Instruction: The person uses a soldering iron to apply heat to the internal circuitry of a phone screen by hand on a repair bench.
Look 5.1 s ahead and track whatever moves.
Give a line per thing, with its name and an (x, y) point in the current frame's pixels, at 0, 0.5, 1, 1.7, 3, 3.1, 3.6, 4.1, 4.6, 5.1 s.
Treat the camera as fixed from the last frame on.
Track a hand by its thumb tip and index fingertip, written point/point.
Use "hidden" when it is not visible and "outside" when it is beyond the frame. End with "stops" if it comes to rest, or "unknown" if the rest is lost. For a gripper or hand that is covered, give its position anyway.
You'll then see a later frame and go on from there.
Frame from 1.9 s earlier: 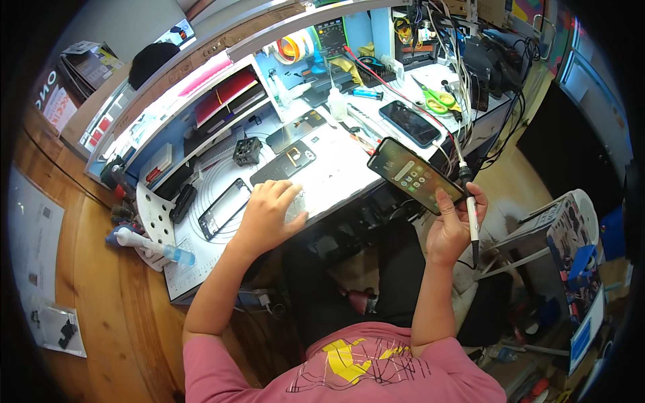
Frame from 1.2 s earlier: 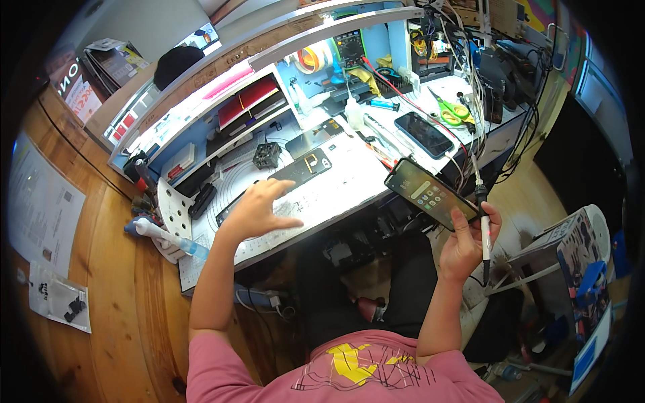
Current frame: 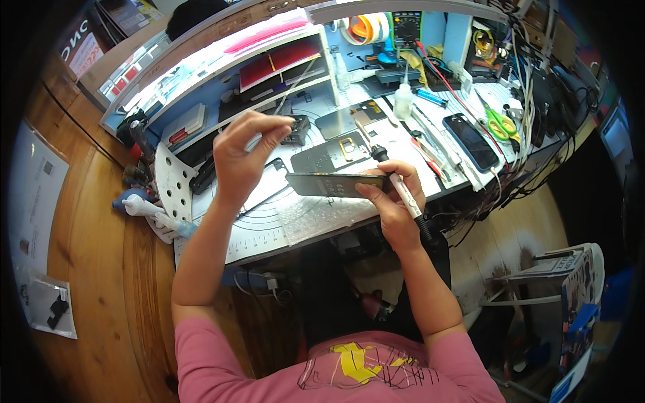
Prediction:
white and black soldering iron: (393, 176) (395, 183) (394, 163) (396, 130) (395, 172) (395, 172) (396, 173) (396, 173) (400, 178) (392, 175)
thin solder wire: (281, 107) (298, 151) (303, 146) stops
left hand: (286, 131)/(288, 122) (306, 187)/(297, 179) (308, 186)/(303, 174) (306, 191)/(301, 186) (307, 189)/(302, 183) (308, 188)/(302, 182) (309, 189)/(303, 183) stops
right hand: (363, 188)/(380, 166) (366, 201)/(384, 178) (351, 209)/(379, 164) (399, 146)/(393, 106) (397, 176)/(394, 160) (397, 177)/(393, 161) (399, 175)/(396, 161) (398, 178)/(395, 162) (406, 181)/(401, 165) (397, 176)/(392, 165)

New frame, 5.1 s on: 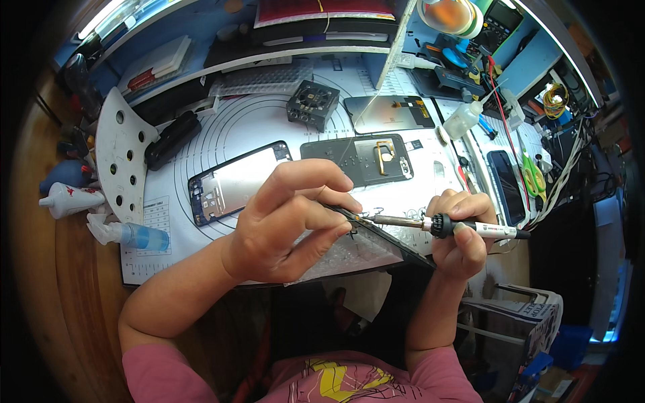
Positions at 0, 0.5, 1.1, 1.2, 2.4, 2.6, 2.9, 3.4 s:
white and black soldering iron: (453, 227) (453, 227) (471, 200) (467, 198) (454, 194) stops
right hand: (462, 234)/(455, 212) (462, 233)/(455, 211) (485, 217)/(469, 182) (481, 215)/(465, 182) (460, 200)/(448, 177) (459, 202)/(447, 178) stops

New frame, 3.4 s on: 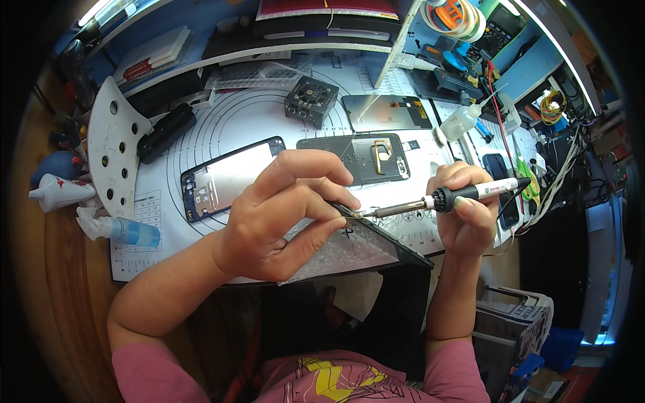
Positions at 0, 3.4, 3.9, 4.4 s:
right hand: (461, 206)/(450, 182) (462, 212)/(450, 184) (468, 223)/(458, 192) (465, 223)/(453, 194)

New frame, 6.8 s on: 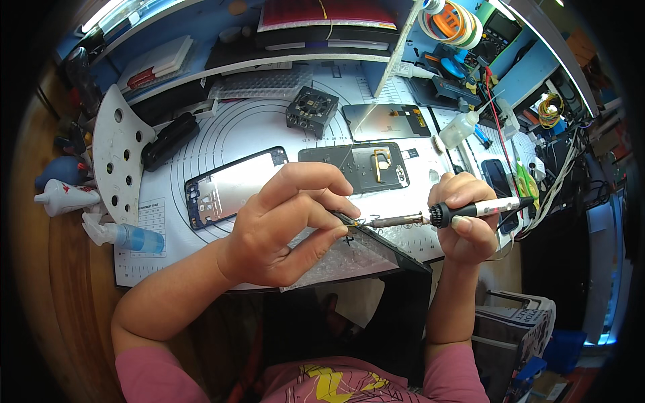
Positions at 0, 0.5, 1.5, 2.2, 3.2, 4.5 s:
white and black soldering iron: (451, 214) (451, 213) (565, 245) (537, 185) (537, 186) (541, 173)
right hand: (461, 230)/(450, 200) (459, 229)/(449, 200) (566, 238)/(564, 235) (532, 180)/(532, 182) (533, 181)/(532, 181) (533, 173)/(532, 173)

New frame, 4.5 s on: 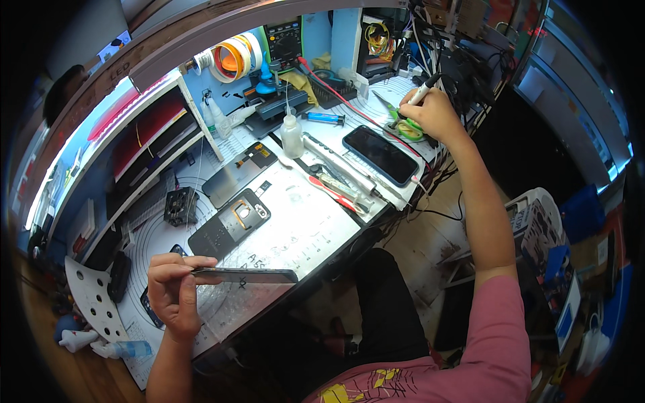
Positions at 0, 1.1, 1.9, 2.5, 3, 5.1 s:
white and black soldering iron: (412, 102) (414, 98) (416, 98) (415, 100) (417, 103) (426, 107)
right hand: (403, 109)/(405, 109) (405, 99)/(413, 107) (407, 100)/(416, 104) (406, 102)/(415, 104) (409, 105)/(416, 105) (415, 104)/(415, 103)

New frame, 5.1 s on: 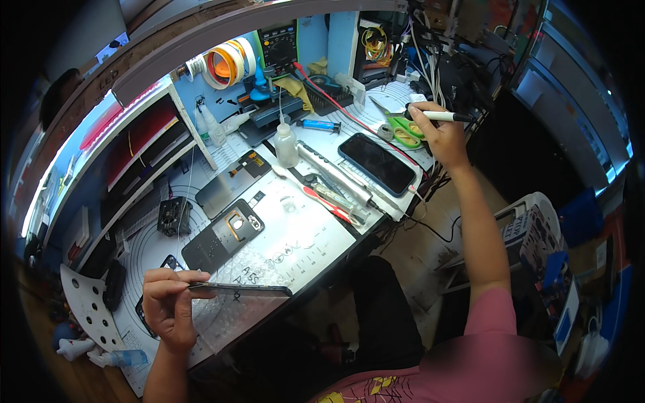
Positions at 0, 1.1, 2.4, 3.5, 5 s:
white and black soldering iron: (423, 114) (484, 26) (478, 128) (451, 147) (445, 139)
small round metal tin: hidden hidden (456, 125) (425, 153) (425, 153)
left hand: (186, 289)/(183, 283) (180, 289)/(177, 286) (170, 284)/(169, 279) (181, 280)/(179, 273) (180, 284)/(177, 280)
right hand: (413, 111)/(412, 109) (470, 17)/(482, 8) (452, 134)/(469, 110) (442, 143)/(444, 145) (438, 135)/(442, 141)

